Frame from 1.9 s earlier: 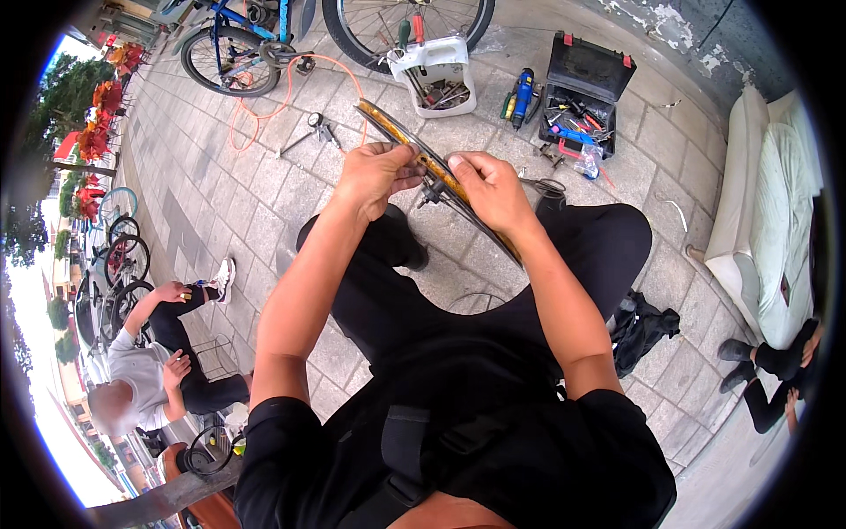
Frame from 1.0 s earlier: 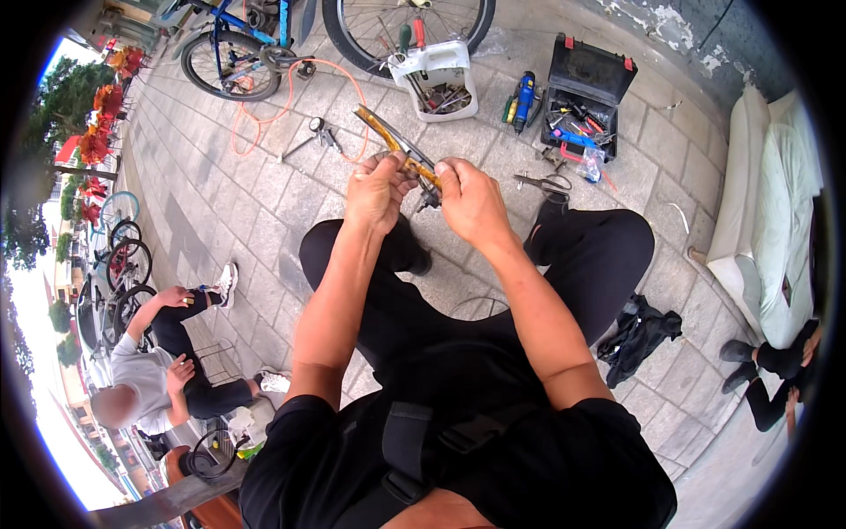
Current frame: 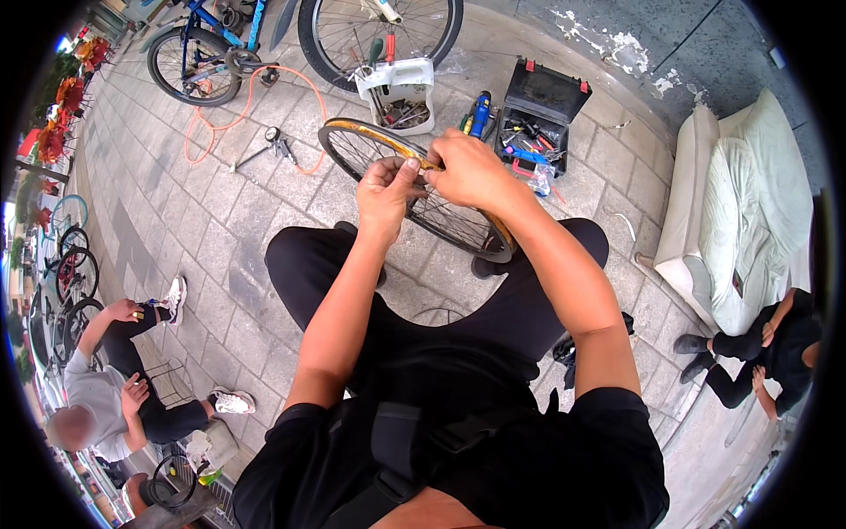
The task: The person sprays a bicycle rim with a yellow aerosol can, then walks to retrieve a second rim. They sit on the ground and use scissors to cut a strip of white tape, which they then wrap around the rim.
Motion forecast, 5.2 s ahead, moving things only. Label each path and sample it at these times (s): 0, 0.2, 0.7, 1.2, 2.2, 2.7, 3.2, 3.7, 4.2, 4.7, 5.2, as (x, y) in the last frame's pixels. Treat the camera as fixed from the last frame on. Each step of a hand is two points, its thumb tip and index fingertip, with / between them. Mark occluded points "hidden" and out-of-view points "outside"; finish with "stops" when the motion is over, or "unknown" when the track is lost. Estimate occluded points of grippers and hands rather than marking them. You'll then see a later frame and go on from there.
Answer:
black spoked bicycle wheel: (415, 189) (414, 194) (414, 179) (415, 175) (419, 178) (411, 186) (409, 176) (416, 172) (413, 172) (418, 166) (425, 165)
yellow rim tape strip: (412, 151) (414, 158) (424, 139) (431, 134) (432, 140) (408, 152) (408, 124) (410, 119) (409, 119) (411, 111) (424, 111)
left hand: (411, 162)/(406, 161) (411, 170)/(401, 137) (415, 149)/(413, 128) (421, 142)/(416, 122) (415, 150)/(432, 134) (386, 157)/(400, 146) (385, 125)/(395, 118) (393, 125)/(407, 110) (385, 120)/(393, 109) (390, 113)/(391, 100) (404, 112)/(405, 107)
right hand: (430, 177)/(439, 167) (434, 182)/(441, 170) (468, 148)/(469, 141) (475, 138)/(473, 135) (464, 156)/(459, 147) (442, 168)/(434, 156) (431, 146)/(427, 134) (440, 144)/(436, 131) (439, 142)/(432, 130) (439, 136)/(435, 125) (446, 132)/(444, 121)

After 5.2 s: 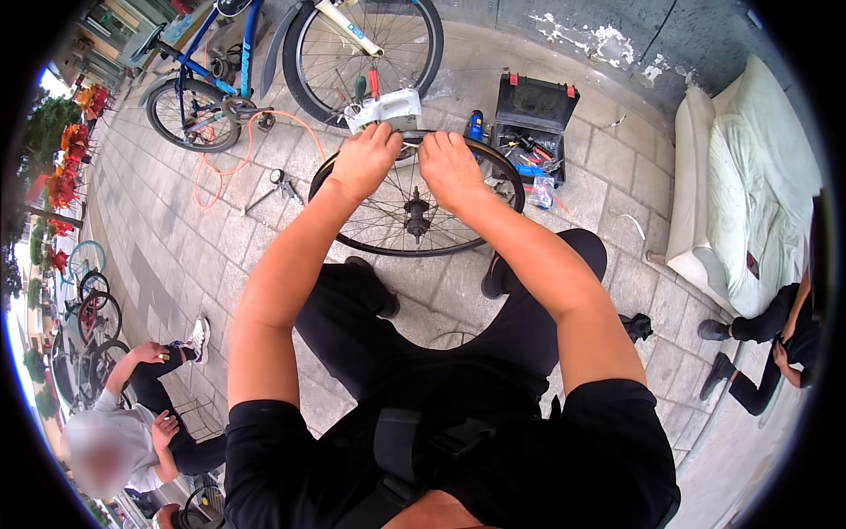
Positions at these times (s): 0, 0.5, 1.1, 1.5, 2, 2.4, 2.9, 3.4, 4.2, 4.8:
black spoked bicycle wheel: (416, 200) (423, 207) (410, 210) (407, 208) (413, 209) (419, 210) (407, 234) stops
yellow rim tape strip: (408, 147) (413, 154) (400, 159) (394, 158) (405, 156) (420, 150) (399, 199) (397, 232) (409, 230) (405, 223)
left hand: (390, 150)/(390, 146) (403, 161)/(404, 138) (383, 174)/(378, 159) (381, 166)/(374, 155) (389, 159)/(387, 149) (413, 152)/(405, 139) (434, 167)/(429, 192) (426, 161)/(437, 178) (414, 155)/(429, 165) (409, 154)/(422, 169)
right hand: (433, 164)/(430, 153) (448, 171)/(443, 162) (428, 166)/(427, 158) (422, 158)/(418, 156) (426, 163)/(424, 152) (444, 164)/(437, 150) (449, 205)/(434, 183) (449, 192)/(436, 185) (444, 201)/(424, 198) (418, 213)/(416, 203)

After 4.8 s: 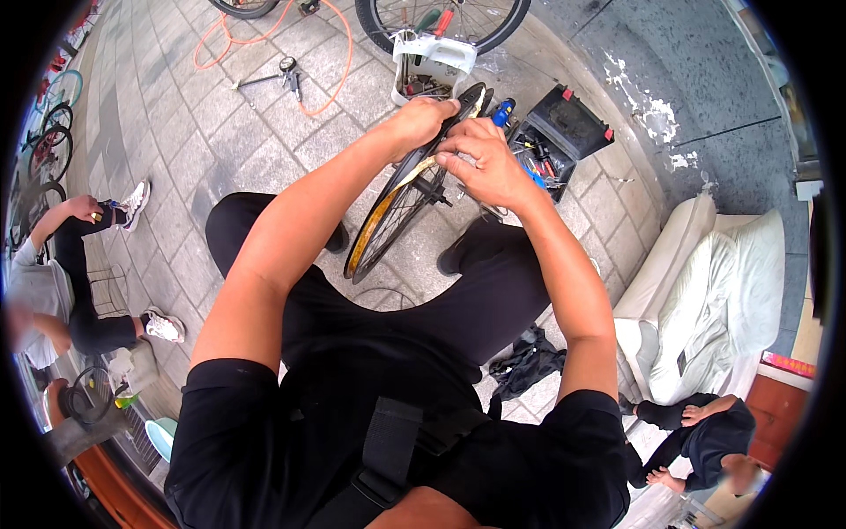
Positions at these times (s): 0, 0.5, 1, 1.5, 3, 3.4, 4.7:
black spoked bicycle wheel: (420, 184) (413, 187) (403, 182) (397, 171) (439, 157) (426, 141) (420, 171)
yellow rim tape strip: (423, 167) (410, 181) (408, 200) (517, 136) (691, 146) hidden (540, 60)
left hand: (456, 104)/(459, 124) (450, 103)/(450, 127) (434, 89)/(435, 113) (400, 85)/(399, 112) (426, 144)/(403, 151) (442, 142)/(413, 148) (422, 108)/(443, 137)
right hand: (443, 164)/(442, 153) (449, 180)/(437, 163) (436, 192)/(424, 177) (523, 212)/(530, 210) (770, 91)/(763, 90) unknown

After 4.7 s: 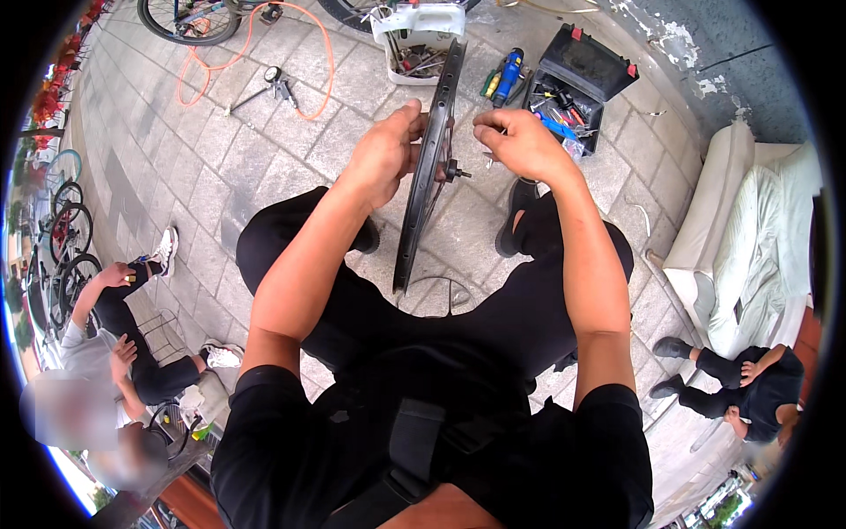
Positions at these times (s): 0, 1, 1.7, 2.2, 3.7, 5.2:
black spoked bicycle wheel: (431, 168) (393, 155) (405, 152) (404, 154) (386, 168) (387, 170)
left hand: (412, 97)/(447, 121) (336, 93)/(372, 106) (358, 75)/(389, 87) (339, 64)/(368, 72) (314, 68)/(331, 77) (319, 67)/(335, 79)
right hand: (478, 129)/(478, 123) (530, 157)/(532, 149) (482, 179)/(484, 170) (479, 190)/(477, 181) (445, 247)/(453, 221) (434, 265)/(446, 240)

